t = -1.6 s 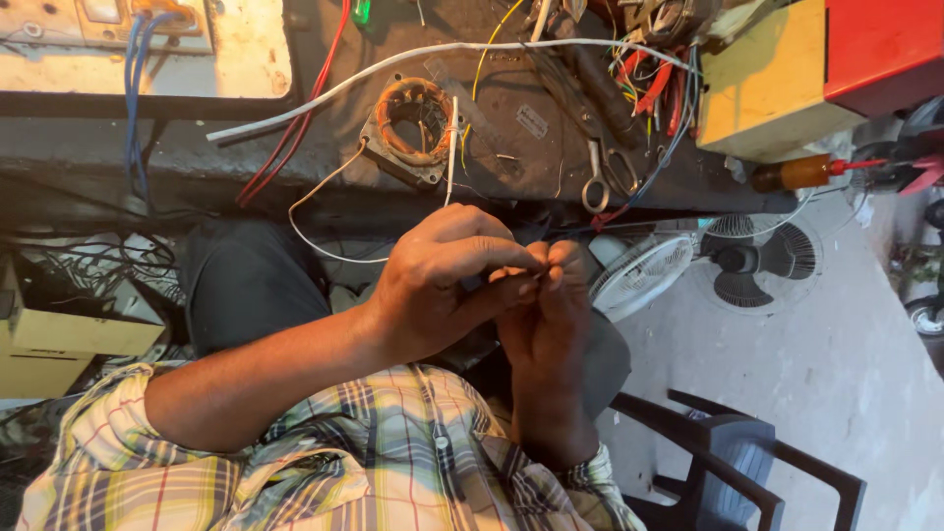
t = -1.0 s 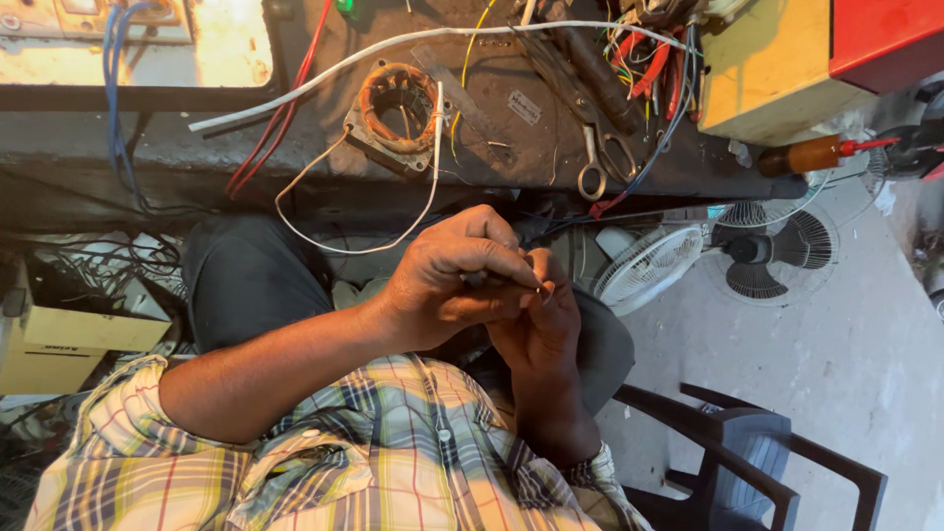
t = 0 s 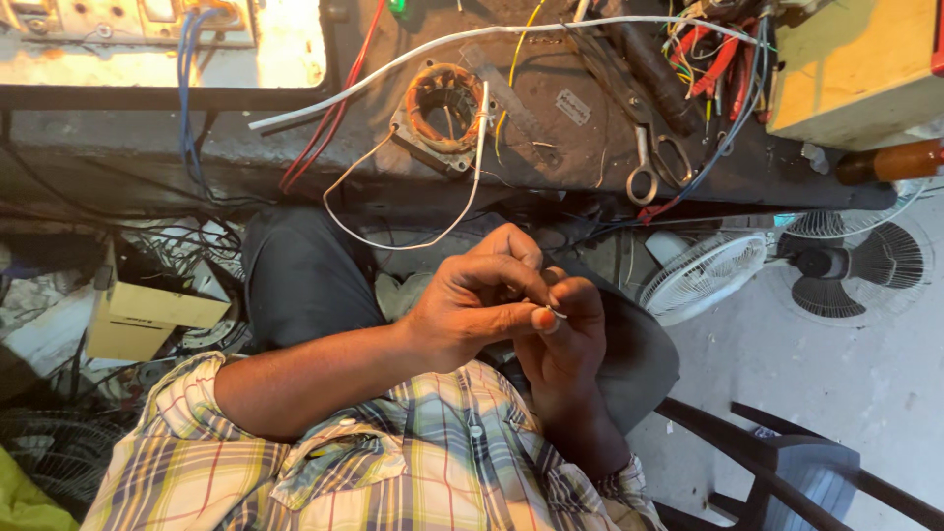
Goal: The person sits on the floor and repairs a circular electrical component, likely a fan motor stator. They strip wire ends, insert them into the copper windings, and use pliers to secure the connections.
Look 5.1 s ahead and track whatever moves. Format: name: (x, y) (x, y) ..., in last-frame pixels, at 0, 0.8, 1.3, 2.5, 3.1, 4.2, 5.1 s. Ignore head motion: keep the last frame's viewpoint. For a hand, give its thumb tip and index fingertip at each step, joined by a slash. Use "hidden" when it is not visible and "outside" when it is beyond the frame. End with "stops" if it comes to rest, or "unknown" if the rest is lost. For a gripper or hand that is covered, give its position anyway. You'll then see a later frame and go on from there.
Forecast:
short white insulation sleeve: (556, 313) (546, 225) (509, 191) (547, 172) (544, 162) (521, 170) (518, 170)
left hand: (543, 325)/(545, 309) (475, 209)/(473, 179) (482, 189)/(483, 172) (477, 198)/(480, 182) (476, 193)/(478, 179) (480, 195)/(477, 175) (461, 184)/(460, 141)
right hand: (549, 318)/(557, 295) (538, 236)/(546, 208) (493, 196)/(505, 175) (542, 167)/(546, 154) (545, 167)/(559, 146) (521, 174)/(535, 156) (511, 177)/(543, 155)

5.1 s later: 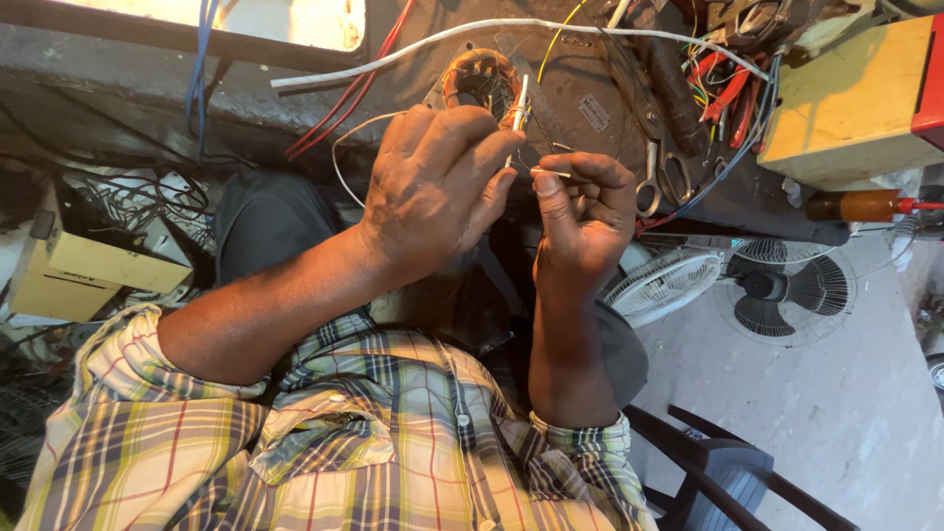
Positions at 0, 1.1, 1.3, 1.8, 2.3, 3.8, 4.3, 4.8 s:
left hand: (503, 178)/(515, 135) (502, 177)/(504, 160) (501, 179)/(506, 160) (504, 179)/(519, 144) (541, 192)/(557, 171) (538, 190)/(540, 141) (488, 156)/(505, 121) (487, 159)/(500, 129)
right hand: (545, 178)/(581, 161) (537, 176)/(578, 165) (533, 175)/(574, 164) (526, 173)/(580, 148) (510, 188)/(582, 147) (514, 167)/(575, 134) (526, 154)/(579, 112) (524, 151)/(569, 107)

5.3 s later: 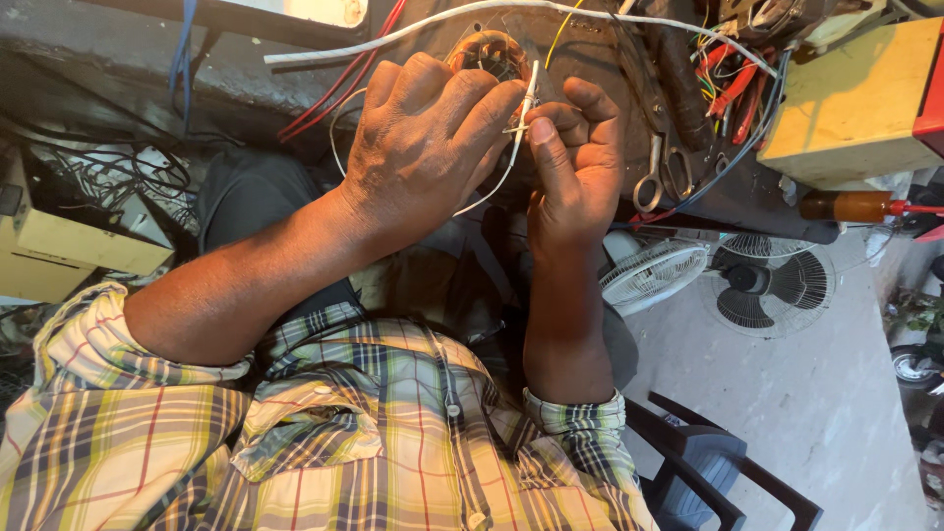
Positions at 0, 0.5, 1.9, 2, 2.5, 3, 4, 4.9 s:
short white insulation sleeve: (518, 130) (513, 124) (511, 119) (511, 121) (512, 124) (500, 122) (502, 119) (510, 115)
left hand: (496, 130)/(510, 86) (490, 134)/(499, 112) (453, 132)/(469, 85) (449, 131)/(463, 85) (452, 131)/(465, 86) (464, 133)/(478, 94) (468, 139)/(487, 123) (474, 145)/(483, 119)
right hand: (538, 124)/(573, 86) (528, 124)/(571, 78) (522, 124)/(558, 74) (520, 138)/(551, 76) (535, 127)/(559, 85) (523, 123)/(552, 73) (557, 127)/(586, 78) (534, 127)/(539, 123)

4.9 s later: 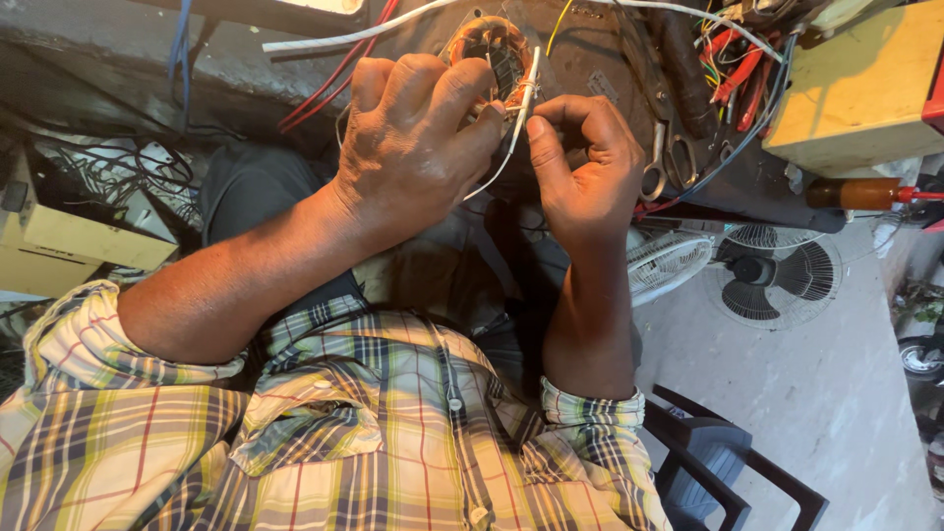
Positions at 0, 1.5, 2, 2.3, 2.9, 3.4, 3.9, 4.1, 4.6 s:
left hand: (475, 139)/(484, 112) (507, 122)/(503, 111) (515, 136)/(525, 95) (523, 126)/(522, 109) (510, 116)/(522, 104) (499, 126)/(499, 117) (493, 125)/(493, 113) stops
right hand: (536, 119)/(541, 116) (550, 118)/(573, 80) (520, 144)/(562, 100) (509, 149)/(557, 105) (503, 129)/(524, 111) (516, 125)/(537, 116) (510, 152)/(539, 120) (507, 143)/(532, 122) (513, 141)/(525, 122)

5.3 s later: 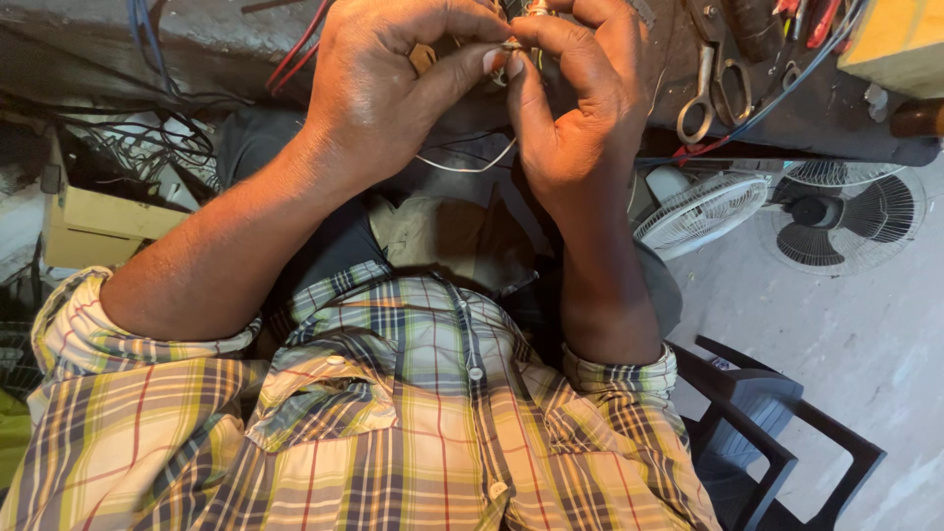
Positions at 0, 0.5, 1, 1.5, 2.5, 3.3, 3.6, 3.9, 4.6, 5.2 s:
left hand: (493, 53)/(503, 34) (488, 41)/(506, 24) (481, 41)/(492, 26) (486, 38)/(497, 27) (483, 52)/(481, 38) (467, 71)/(452, 5) (438, 66)/(410, 2) (436, 72)/(407, 12) (474, 62)/(481, 41) (479, 61)/(486, 45)
right hand: (513, 59)/(522, 29) (515, 54)/(520, 33) (512, 73)/(536, 14) (499, 58)/(514, 33) (520, 54)/(524, 44) (511, 61)/(521, 32) (516, 63)/(526, 39) (520, 60)/(526, 39) (515, 63)/(523, 41) (509, 74)/(539, 23)

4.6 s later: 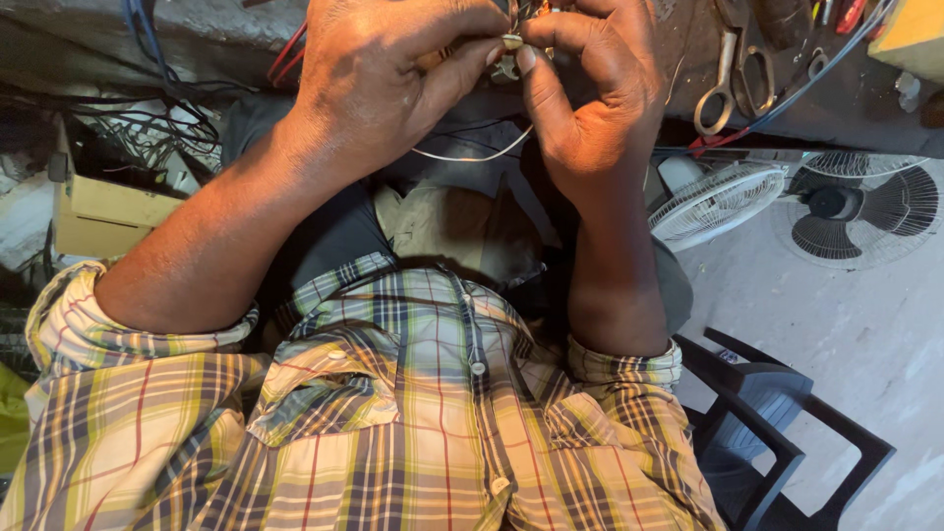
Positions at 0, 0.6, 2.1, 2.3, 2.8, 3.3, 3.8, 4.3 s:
short white insulation sleeve: (512, 38) (522, 42) (461, 15) (423, 19) (547, 203) (573, 191) (627, 197) (647, 203)
large metal scissors: (729, 38) (729, 38) (729, 38) (729, 38) (748, 53) (734, 88) (616, 255) (582, 229)
left hand: (483, 54)/(490, 32) (488, 53)/(496, 36) (432, 21)/(427, 5) (405, 23)/(391, 8) (523, 206)/(531, 191) (551, 203)/(541, 198) (600, 211)/(600, 200) (629, 211)/(624, 203)
right hand: (525, 55)/(534, 32) (520, 66)/(551, 14) (531, 52)/(543, 35) (529, 55)/(543, 36) (740, 112)/(773, 87) (718, 150)/(738, 146) (559, 338)/(581, 280) (548, 319)/(549, 268)

